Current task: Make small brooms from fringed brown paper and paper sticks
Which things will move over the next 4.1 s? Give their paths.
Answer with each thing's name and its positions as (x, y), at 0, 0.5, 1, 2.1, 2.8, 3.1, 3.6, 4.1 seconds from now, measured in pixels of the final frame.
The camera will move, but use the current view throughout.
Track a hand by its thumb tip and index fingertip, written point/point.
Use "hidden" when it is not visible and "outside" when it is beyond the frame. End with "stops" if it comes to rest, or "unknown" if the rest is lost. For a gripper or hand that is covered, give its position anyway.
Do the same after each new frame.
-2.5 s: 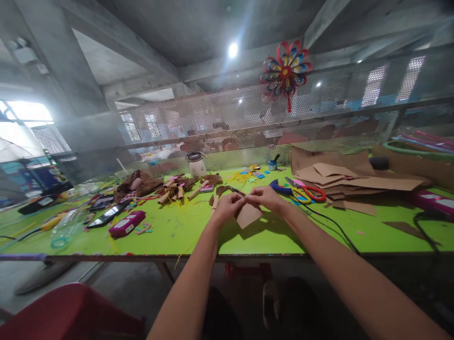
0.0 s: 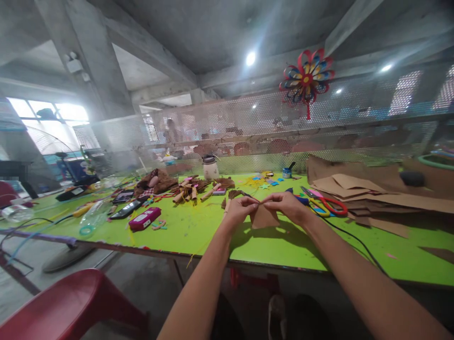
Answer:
left hand: (261, 207)/(259, 205) (256, 201)/(258, 203) (262, 207)/(261, 213) (265, 210)/(261, 218) (262, 209)/(263, 213) (263, 210)/(262, 215) (261, 207)/(256, 209) (258, 206)/(256, 207)
right hand: (265, 206)/(262, 204) (267, 206)/(263, 202) (264, 209)/(261, 207) (263, 207)/(266, 210) (262, 206)/(265, 209) (263, 206)/(267, 209) (267, 201)/(270, 205) (269, 197)/(269, 202)

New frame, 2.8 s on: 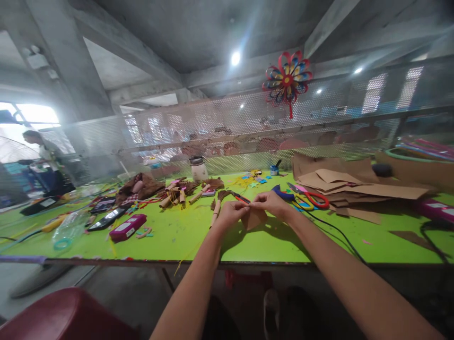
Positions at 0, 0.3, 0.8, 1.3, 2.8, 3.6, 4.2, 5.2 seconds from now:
small folded brown paper piece: (255, 218) (256, 218) (256, 215) (256, 211) (251, 198) (257, 225) (251, 217) (251, 211)
left hand: (251, 209)/(252, 213) (252, 210)/(251, 215) (250, 207)/(244, 209) (247, 206)/(245, 207) (246, 202)/(246, 205) (252, 214)/(255, 217) (246, 210)/(249, 208) (245, 206)/(243, 202)
right hand: (250, 206)/(253, 209) (252, 206)/(256, 208) (255, 201)/(258, 204) (257, 197)/(258, 201) (258, 196)/(258, 198) (256, 215)/(259, 218) (255, 208)/(250, 208) (255, 203)/(253, 199)

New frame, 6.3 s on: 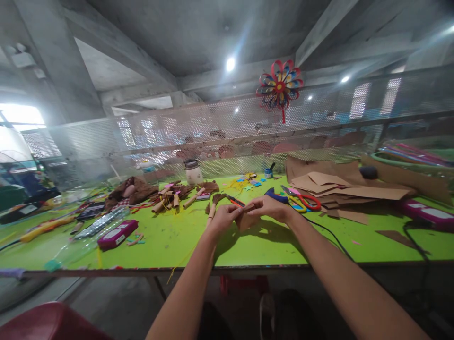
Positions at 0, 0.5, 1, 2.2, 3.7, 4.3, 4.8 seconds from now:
right hand: (250, 215)/(244, 212) (247, 209)/(250, 213) (248, 210)/(249, 214) (246, 211)/(253, 218) (247, 206)/(257, 216) (248, 204)/(253, 209) (251, 209)/(243, 205)

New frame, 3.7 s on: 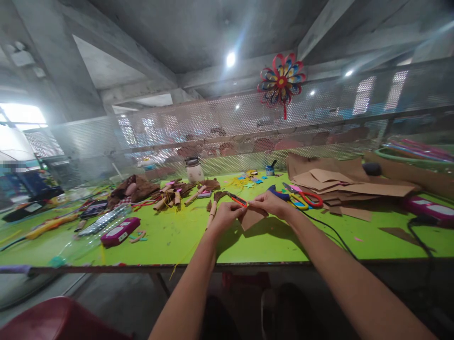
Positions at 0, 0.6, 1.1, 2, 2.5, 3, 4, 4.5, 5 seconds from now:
left hand: (248, 209)/(247, 215) (246, 208)/(241, 216) (246, 211)/(248, 209) (249, 212)/(247, 214) (242, 208)/(241, 205) (246, 208)/(244, 218) (249, 210)/(247, 214) stops
right hand: (248, 203)/(258, 213) (250, 202)/(255, 207) (252, 207)/(245, 202) (249, 213)/(250, 216) (250, 206)/(245, 204) (250, 210)/(244, 209) (248, 205)/(255, 213) stops

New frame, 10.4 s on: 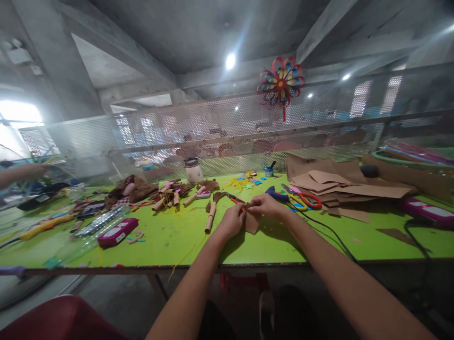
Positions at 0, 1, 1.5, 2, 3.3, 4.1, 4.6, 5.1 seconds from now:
small folded brown paper piece: (251, 222) (253, 222) (255, 224) (253, 224) (255, 222) (258, 215) (253, 221) (255, 231)
left hand: (246, 212)/(250, 208) (247, 214)/(253, 210) (249, 217)/(254, 217) (251, 212)/(253, 217) (253, 212)/(251, 220) (254, 216)/(249, 224) (252, 211)/(249, 215) (253, 221)/(248, 228)
right hand: (248, 211)/(251, 213) (246, 208)/(249, 210) (247, 208)/(251, 209) (246, 207)/(249, 208) (246, 207)/(252, 208) (252, 200)/(257, 202) (249, 204)/(254, 207) (253, 217)/(257, 219)

